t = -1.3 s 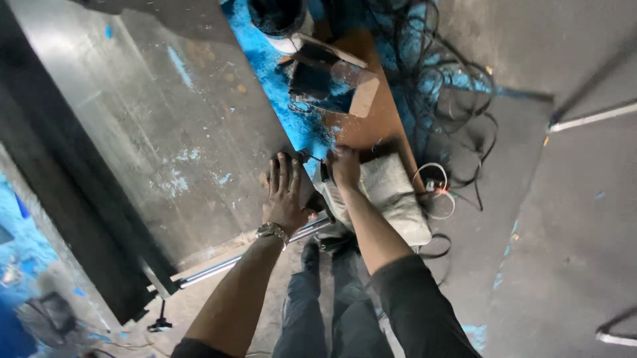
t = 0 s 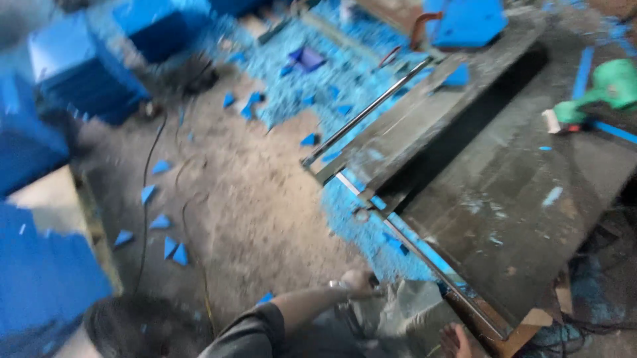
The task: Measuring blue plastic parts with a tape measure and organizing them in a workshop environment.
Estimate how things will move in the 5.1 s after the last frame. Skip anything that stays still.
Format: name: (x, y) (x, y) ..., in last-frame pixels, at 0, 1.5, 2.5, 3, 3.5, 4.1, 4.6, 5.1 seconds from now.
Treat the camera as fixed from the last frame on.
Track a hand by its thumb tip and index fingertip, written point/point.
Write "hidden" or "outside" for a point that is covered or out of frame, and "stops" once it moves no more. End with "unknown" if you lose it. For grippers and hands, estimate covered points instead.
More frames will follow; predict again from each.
left hand: (380, 296)/(373, 286) (317, 265)/(314, 272) (283, 312)/(280, 320) (235, 325)/(235, 333) (189, 265)/(192, 274) (147, 179)/(155, 186) (137, 61)/(137, 74) (151, 9)/(154, 21)

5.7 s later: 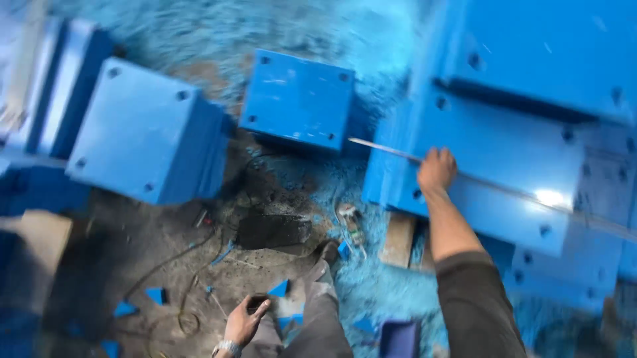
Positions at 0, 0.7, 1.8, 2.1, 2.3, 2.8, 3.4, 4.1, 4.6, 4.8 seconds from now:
white tape measure strip: (498, 188) outside outside outside outside outside outside outside outside outside
left hand: (267, 301)/(262, 301) outside outside outside outside outside outside outside outside outside
right hand: (427, 160)/(430, 154) outside outside outside outside outside outside outside outside outside

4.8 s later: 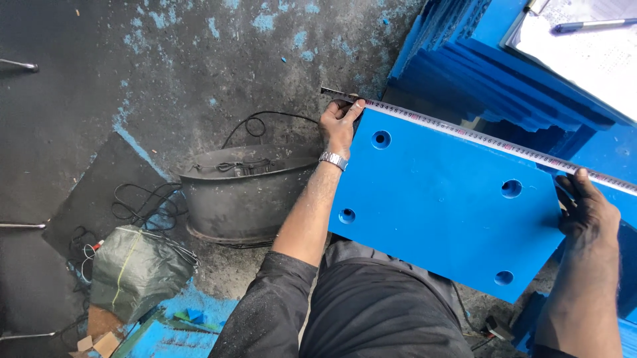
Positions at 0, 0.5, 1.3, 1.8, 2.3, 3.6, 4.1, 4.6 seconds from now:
white tape measure strip: (506, 147) (505, 147) (506, 145) (507, 146) (521, 152) (551, 163) (551, 164) (516, 155)
right hand: (584, 168)/(577, 175) (586, 171)/(580, 176) (583, 174)/(578, 177) (582, 176)/(576, 178) (581, 179)/(574, 178) (572, 177)/(568, 179) (572, 178)/(567, 179) (566, 181)/(561, 183)

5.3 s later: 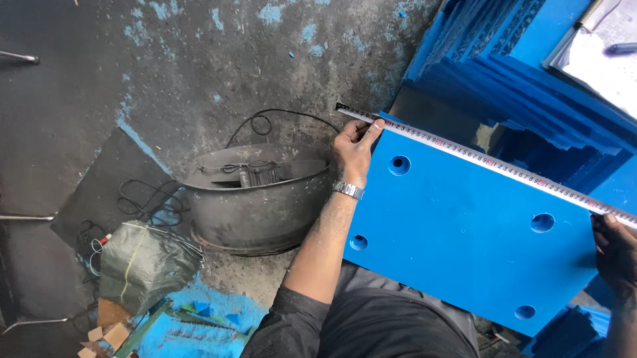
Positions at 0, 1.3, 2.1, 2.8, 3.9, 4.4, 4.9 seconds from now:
white tape measure strip: (538, 183) (612, 205) (615, 222) (519, 319) (496, 319) (500, 309) (502, 314)
left hand: (379, 126)/(373, 128) (384, 117)/(375, 120) (375, 132)/(367, 132) (326, 240)/(323, 234) (330, 242)/(327, 237) (326, 231)/(318, 227) (328, 233)/(321, 234)
right hand: (609, 216)/(594, 221) (633, 217)/(621, 220) (635, 237)/(626, 239) (555, 333)/(557, 331) (557, 338)/(560, 338) (548, 330)/(553, 332) (548, 341)/(550, 342)

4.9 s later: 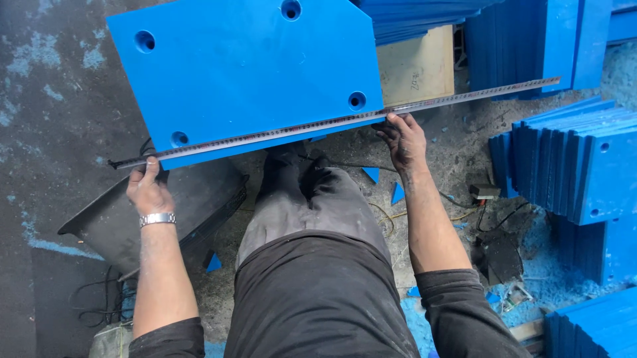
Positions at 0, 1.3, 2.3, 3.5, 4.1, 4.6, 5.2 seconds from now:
white tape measure strip: (340, 121) (335, 84) outside outside outside outside outside
left hand: (153, 158)/(148, 164) (139, 125)/(131, 130) (101, 33)/(103, 37) (94, 25)/(104, 34) (95, 25)/(103, 32) (100, 27)/(104, 32) (91, 20)/(91, 27)
right hand: (387, 114)/(394, 116) (380, 79)/(388, 82) outside outside outside outside outside

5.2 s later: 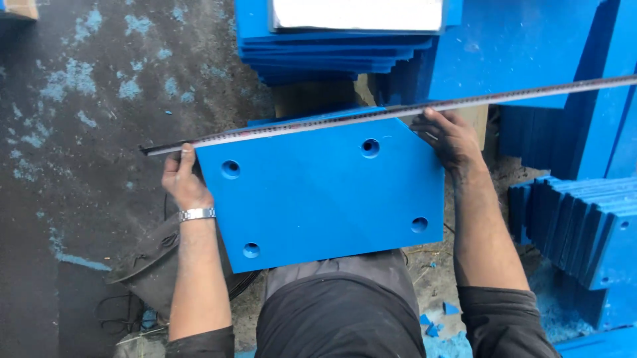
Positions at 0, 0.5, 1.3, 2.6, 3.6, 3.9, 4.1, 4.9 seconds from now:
white tape measure strip: (398, 111) (406, 108) (407, 108) (409, 109) (462, 191) (484, 248) (475, 261) (464, 265)
left hand: (186, 147)/(185, 151) (188, 143)/(186, 153) (188, 143)/(186, 153) (188, 145)/(187, 154) (331, 96)/(323, 82) (455, 127)/(447, 115) (460, 141)/(447, 132) (452, 142)/(470, 97)
right hand: (427, 112)/(434, 114) (427, 109)/(427, 114) (428, 107)/(425, 113) (430, 109)/(427, 112) (471, 235)/(478, 235) (476, 250)/(481, 246) (466, 261)/(464, 260) (451, 267)/(448, 269)

